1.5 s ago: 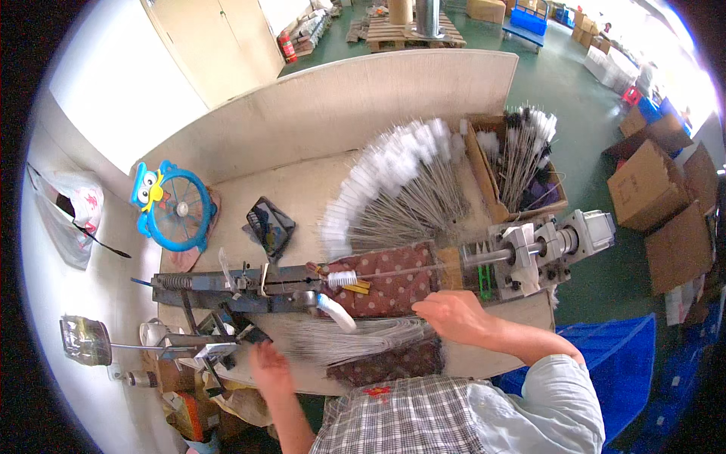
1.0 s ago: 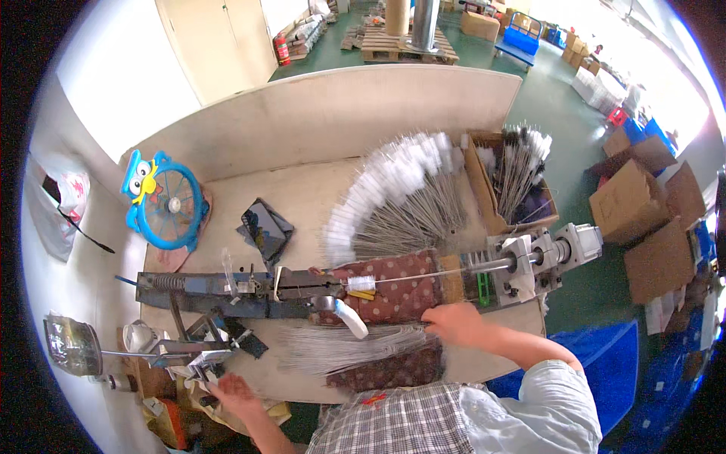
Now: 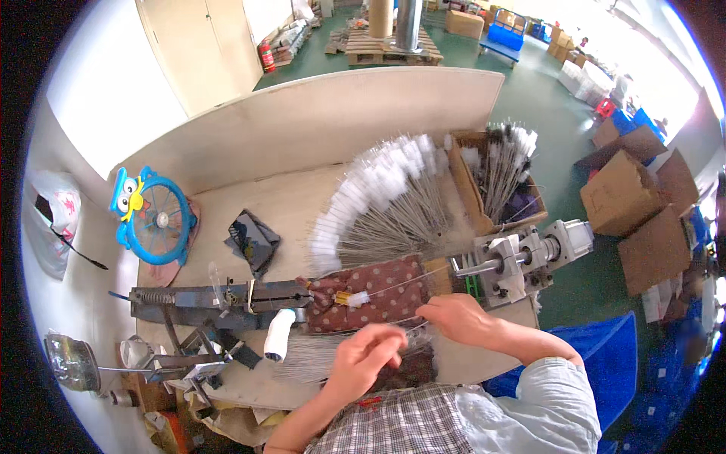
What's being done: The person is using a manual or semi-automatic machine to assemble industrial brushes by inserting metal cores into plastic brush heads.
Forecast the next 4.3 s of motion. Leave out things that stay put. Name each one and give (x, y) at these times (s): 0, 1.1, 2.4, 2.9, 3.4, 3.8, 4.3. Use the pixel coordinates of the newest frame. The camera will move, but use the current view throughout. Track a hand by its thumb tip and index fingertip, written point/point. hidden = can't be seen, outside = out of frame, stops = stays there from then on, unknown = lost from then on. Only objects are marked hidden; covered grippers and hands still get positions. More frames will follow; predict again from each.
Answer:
white-wrapped clamp lever: (278, 334) (278, 334) (278, 334) (329, 328) (318, 323) (323, 327) (323, 327)
yellow bristle clip: (343, 299) (343, 299) (343, 299) (344, 300) (344, 302) (357, 316) (364, 322)
wire-core brush with white bristles: (415, 327) (417, 306) (374, 296) (393, 285) (380, 287) stops
left hand: (385, 332)/(396, 336) (400, 303)/(403, 290) (335, 326)/(336, 316) (331, 320)/(327, 334) (340, 318)/(333, 318) (270, 341)/(274, 338) (236, 357)/(242, 357)
right hand: (435, 323)/(424, 315) (450, 311)/(446, 305) (356, 306)/(356, 300) (326, 298)/(324, 296) (370, 323)/(358, 314) (370, 317)/(360, 311) (385, 317)/(367, 311)

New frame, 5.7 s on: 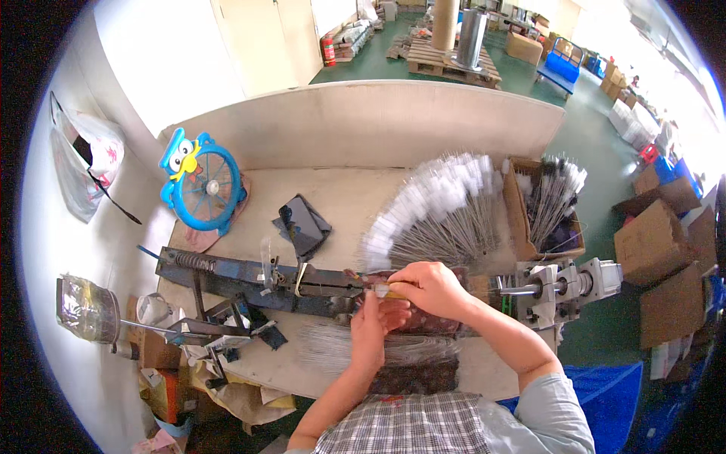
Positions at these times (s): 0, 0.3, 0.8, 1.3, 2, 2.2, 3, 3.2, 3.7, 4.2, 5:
wire-core brush with white bristles: (431, 291) (435, 292) (435, 290) (436, 290) (435, 289) (434, 289) (430, 292) (429, 290) (436, 292) (436, 292) (456, 254)
dark metal bristle cutter lever: (217, 371) (217, 371) (217, 371) (217, 371) (217, 371) (217, 371) (217, 371) (217, 371) (196, 359) (216, 369) (216, 369)
left hand: (379, 294)/(397, 300) (357, 295)/(375, 288) (375, 295)/(378, 289) (381, 294)/(381, 290) (384, 295)/(380, 290) (378, 296)/(377, 291) (347, 297)/(378, 288) (364, 306)/(374, 297) (187, 365)/(197, 362) (341, 330)/(344, 324) (443, 343)/(448, 338)
right hand: (397, 290)/(394, 279) (382, 304)/(383, 280) (400, 304)/(395, 289) (399, 303)/(394, 286) (401, 303)/(396, 286) (398, 302)/(394, 288) (418, 305)/(419, 299) (432, 313)/(430, 304) (457, 340)/(457, 338) (459, 337)/(452, 332) (537, 274)/(525, 263)

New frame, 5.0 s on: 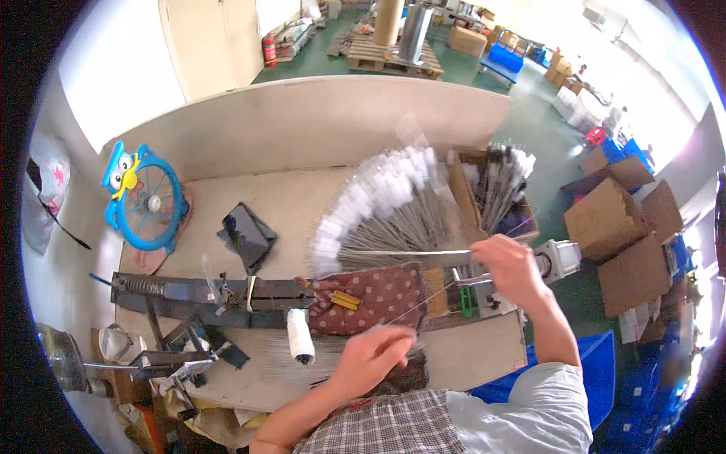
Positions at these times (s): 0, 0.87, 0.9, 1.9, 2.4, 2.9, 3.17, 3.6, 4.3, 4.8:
white-wrapped clamp lever: (299, 336) (287, 333) (286, 335) (313, 327) (321, 332) (321, 332) (321, 332) (321, 332) (321, 332) hidden
yellow bristle clip: (345, 300) hidden hidden hidden (360, 311) (363, 310) (364, 309) (368, 312) (392, 295) (346, 291)
wire-core brush with white bristles: (421, 303) (388, 294) stops
left hand: (405, 344)/(409, 338) (317, 348)/(316, 340) (311, 349)/(310, 342) (331, 331)/(321, 328) (210, 357)/(224, 354) (198, 399)/(193, 400) (226, 364)/(237, 359) (227, 349)/(236, 349) (369, 301)/(373, 301) (330, 301)/(338, 303)
right hand: (491, 263)/(478, 254) (338, 307)/(346, 302) (330, 303)/(339, 300) (344, 309)/(334, 288) (368, 315)/(361, 306) (373, 313)/(371, 300) (374, 312)/(374, 300) (378, 314)/(379, 302) (399, 296)/(394, 286) (346, 289)/(346, 280)

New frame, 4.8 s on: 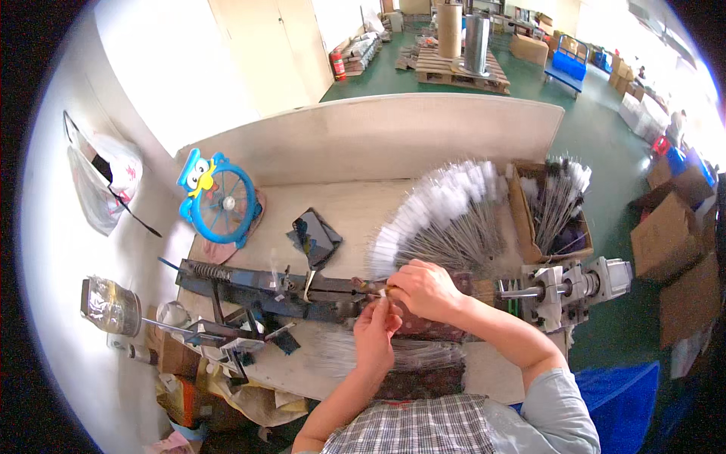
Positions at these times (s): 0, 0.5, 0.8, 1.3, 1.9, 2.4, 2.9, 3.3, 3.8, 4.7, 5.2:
yellow bristle clip: (394, 291) (398, 298) (393, 296) hidden hidden hidden hidden hidden hidden (394, 306) (394, 306)
dark metal bristle cutter lever: (239, 369) (239, 369) (239, 369) (239, 369) (239, 369) (239, 369) (239, 369) (239, 369) (239, 369) (239, 369) (210, 362)
left hand: (380, 300)/(387, 303) (361, 297)/(387, 294) (379, 300)/(383, 296) (382, 303)/(382, 298) (384, 301)/(385, 303) (379, 301)/(382, 298) (379, 302)/(382, 301) (385, 302)/(384, 298) (385, 302)/(384, 297) (371, 317)/(380, 306) (202, 369)/(214, 367)
right hand: (396, 290)/(396, 281) (390, 308)/(391, 288) (396, 303)/(392, 286) (392, 308)/(385, 295) (403, 307)/(396, 292) (394, 308)/(387, 293) (397, 308)/(392, 293) (399, 307)/(392, 293) (401, 308)/(395, 293) (428, 316)/(419, 304) (432, 340)/(432, 337)

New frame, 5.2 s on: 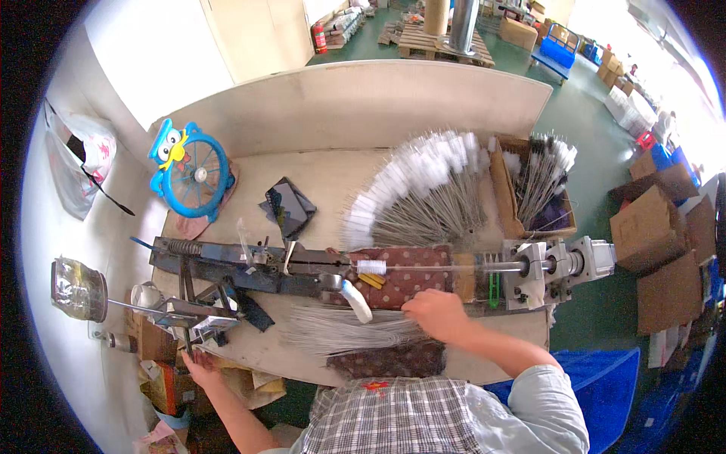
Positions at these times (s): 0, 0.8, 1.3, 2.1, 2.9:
white-wrapped clamp lever: (355, 301) (341, 292) (303, 300) (303, 300) (356, 298)
dark metal bristle cutter lever: (187, 344) (203, 354) stops
left hand: (180, 352)/(192, 349) (354, 285)/(371, 294) (387, 319)/(401, 335) (400, 279)/(402, 264) (352, 290)/(346, 305)
right hand: (412, 314)/(412, 311) (443, 312)/(435, 304) (520, 251)/(508, 230) (404, 272)/(408, 269) (352, 267)/(355, 265)

